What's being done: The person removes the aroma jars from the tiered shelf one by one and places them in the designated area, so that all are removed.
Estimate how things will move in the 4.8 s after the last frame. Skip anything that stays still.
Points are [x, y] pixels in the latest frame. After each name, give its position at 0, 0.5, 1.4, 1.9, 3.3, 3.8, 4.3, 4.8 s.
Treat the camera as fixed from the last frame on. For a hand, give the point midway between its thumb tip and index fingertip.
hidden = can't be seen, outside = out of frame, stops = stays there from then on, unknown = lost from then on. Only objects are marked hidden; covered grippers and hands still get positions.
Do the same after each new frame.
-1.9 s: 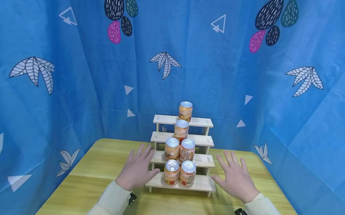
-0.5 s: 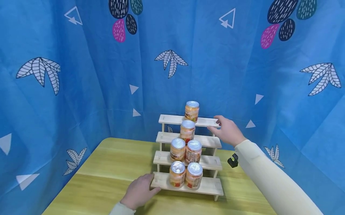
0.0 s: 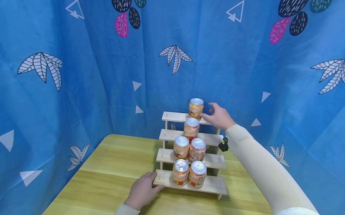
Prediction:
orange aroma jar with silver lid: [196, 108] [196, 108] [200, 108] [217, 110] [238, 153] [235, 158] [234, 160] [232, 161]
right hand: [205, 109] [199, 104] [200, 105] [218, 104] [236, 149] [233, 155] [232, 157] [231, 159]

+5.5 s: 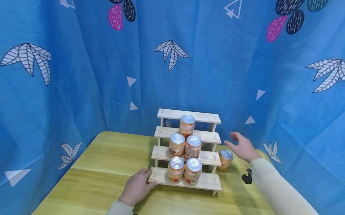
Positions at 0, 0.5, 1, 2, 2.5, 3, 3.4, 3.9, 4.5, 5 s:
orange aroma jar with silver lid: [187, 125] [187, 125] [187, 125] [187, 125] [195, 124] [208, 124] [221, 127] [232, 132] [240, 140] [244, 146]
right hand: [227, 136] [217, 131] [201, 121] [186, 121] [194, 121] [207, 120] [220, 121] [232, 125] [239, 134] [243, 140]

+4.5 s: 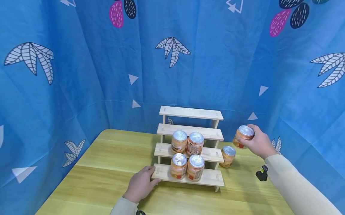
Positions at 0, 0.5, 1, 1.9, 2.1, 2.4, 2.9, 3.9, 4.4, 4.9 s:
orange aroma jar with silver lid: [243, 137] [247, 143] [245, 152] [242, 158] [241, 158] [241, 158] [244, 156] stops
right hand: [242, 131] [246, 138] [244, 147] [240, 153] [240, 154] [239, 148] [233, 133] [202, 137] [195, 139] [194, 139]

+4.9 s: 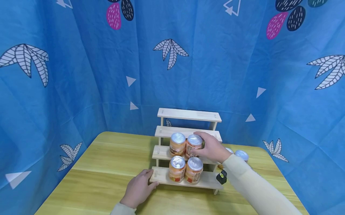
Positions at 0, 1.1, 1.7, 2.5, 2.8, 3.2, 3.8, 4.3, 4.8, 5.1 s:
orange aroma jar with silver lid: [194, 146] [216, 147] [230, 145] [254, 142] [259, 145] [260, 150] [258, 157] [256, 161] stops
right hand: [192, 141] [214, 141] [228, 139] [252, 136] [257, 138] [258, 144] [254, 152] [253, 155] [253, 157] [252, 153]

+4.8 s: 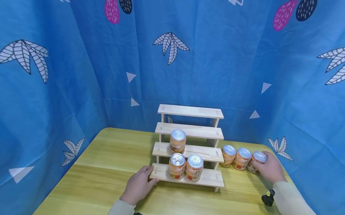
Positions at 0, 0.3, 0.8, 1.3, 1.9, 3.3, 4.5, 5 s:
orange aroma jar with silver lid: [257, 162] [254, 162] [254, 169] stops
orange aroma jar with silver lid: [178, 141] [178, 141] [178, 141] [178, 141] [178, 141] [181, 141] [215, 142] [230, 144]
right hand: [256, 156] [255, 152] [237, 139] [212, 133] [193, 135] [181, 138] [214, 136] [230, 139]

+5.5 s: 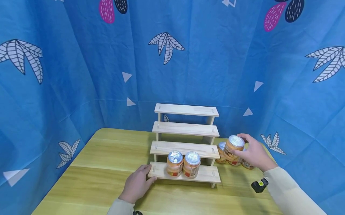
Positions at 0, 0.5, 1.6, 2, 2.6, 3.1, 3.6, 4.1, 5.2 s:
orange aroma jar with silver lid: [234, 148] [230, 158] [225, 163] stops
orange aroma jar with silver lid: [191, 165] [191, 165] [191, 165] [191, 165] [191, 165] [191, 165] [200, 164] [216, 159] [247, 154]
right hand: [233, 142] [230, 153] [224, 157] [217, 149] [195, 156] [189, 160] [197, 158] [213, 152] [245, 146]

